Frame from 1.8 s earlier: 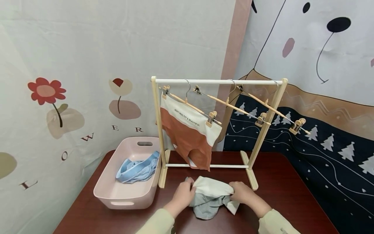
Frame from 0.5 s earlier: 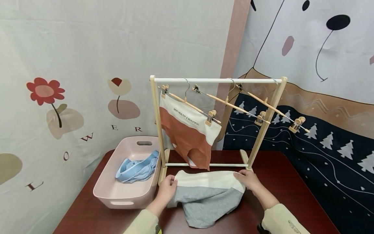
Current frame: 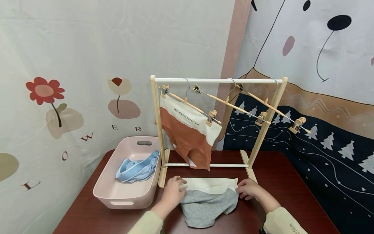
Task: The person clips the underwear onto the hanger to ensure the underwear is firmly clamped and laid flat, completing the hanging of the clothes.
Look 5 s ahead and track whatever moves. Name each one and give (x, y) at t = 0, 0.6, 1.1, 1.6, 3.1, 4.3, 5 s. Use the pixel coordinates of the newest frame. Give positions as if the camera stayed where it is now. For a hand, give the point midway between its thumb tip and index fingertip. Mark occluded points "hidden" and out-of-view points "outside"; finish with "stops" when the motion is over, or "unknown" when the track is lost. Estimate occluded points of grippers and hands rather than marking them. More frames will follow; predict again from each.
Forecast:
gray underwear with white waistband: (208, 200) (206, 203) (204, 205) (206, 205) (192, 190) (208, 194) (207, 203)
left hand: (179, 187) (185, 197) (191, 191) (192, 187) (164, 160) (162, 168) (171, 182)
right hand: (232, 190) (212, 186) (206, 204) (211, 195) (220, 187) (242, 165) (233, 181)

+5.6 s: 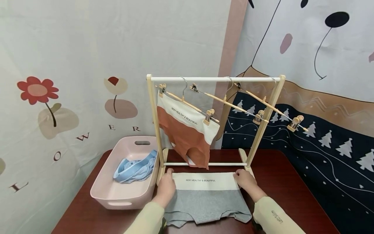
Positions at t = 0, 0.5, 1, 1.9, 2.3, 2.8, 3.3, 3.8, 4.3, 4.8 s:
left hand: (167, 176) (181, 189) (184, 196) (195, 208) (194, 195) (193, 198) (187, 224) (180, 198) (177, 193) (184, 193)
right hand: (230, 176) (219, 188) (216, 198) (209, 206) (211, 193) (209, 198) (215, 216) (231, 199) (233, 196) (216, 194)

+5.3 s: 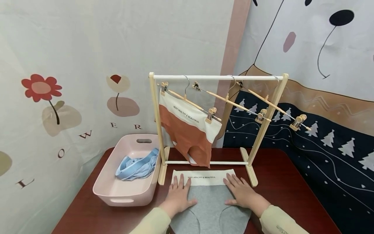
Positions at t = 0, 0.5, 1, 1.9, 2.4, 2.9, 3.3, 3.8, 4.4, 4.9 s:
wooden clip hanger: (228, 101) (228, 101) (228, 101) (228, 101) (229, 102) (227, 100) (231, 101) (236, 116) (238, 139) (238, 150)
left hand: (189, 191) (194, 196) (185, 178) (151, 120) stops
right hand: (218, 192) (220, 200) (221, 177) (231, 100) (226, 104) (224, 102) (227, 102) (234, 118) (236, 141) (236, 152)

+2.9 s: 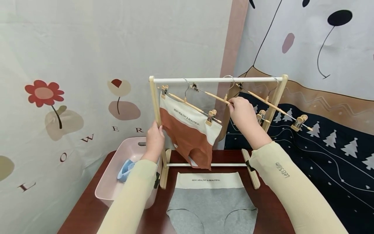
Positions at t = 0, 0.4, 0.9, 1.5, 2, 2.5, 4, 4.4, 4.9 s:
wooden clip hanger: (227, 102) (231, 102) (237, 117) (239, 140) (240, 152) (240, 166) (210, 171) stops
right hand: (224, 104) (227, 104) (234, 120) (237, 143) (238, 154) (238, 169) (208, 172) stops

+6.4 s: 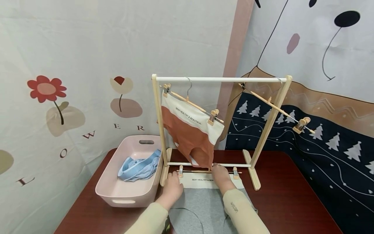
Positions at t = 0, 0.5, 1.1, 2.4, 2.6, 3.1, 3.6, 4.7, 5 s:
gray underwear with white waistband: (209, 204) (208, 204) (201, 205) (222, 200) (229, 200) (201, 203) (204, 203) stops
right hand: (209, 174) (208, 174) (187, 178) (176, 166) (176, 165) (176, 166) stops

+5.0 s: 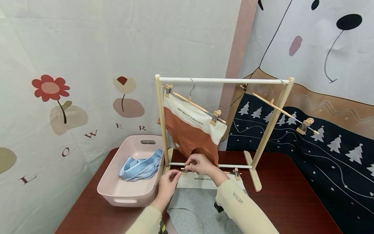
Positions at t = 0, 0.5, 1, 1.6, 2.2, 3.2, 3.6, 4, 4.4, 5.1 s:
gray underwear with white waistband: (206, 203) (206, 203) (204, 204) (210, 204) (209, 204) (217, 206) stops
wooden clip hanger: (213, 171) (212, 171) (212, 172) (209, 174) (210, 177) stops
left hand: (176, 174) (175, 173) (174, 173) (172, 176) (172, 177) (211, 182) (218, 182) (219, 183) (218, 179) (223, 176)
right hand: (180, 168) (179, 169) (176, 169) (191, 181) (229, 197) (234, 197) (233, 197) (234, 197) (234, 198) (235, 195)

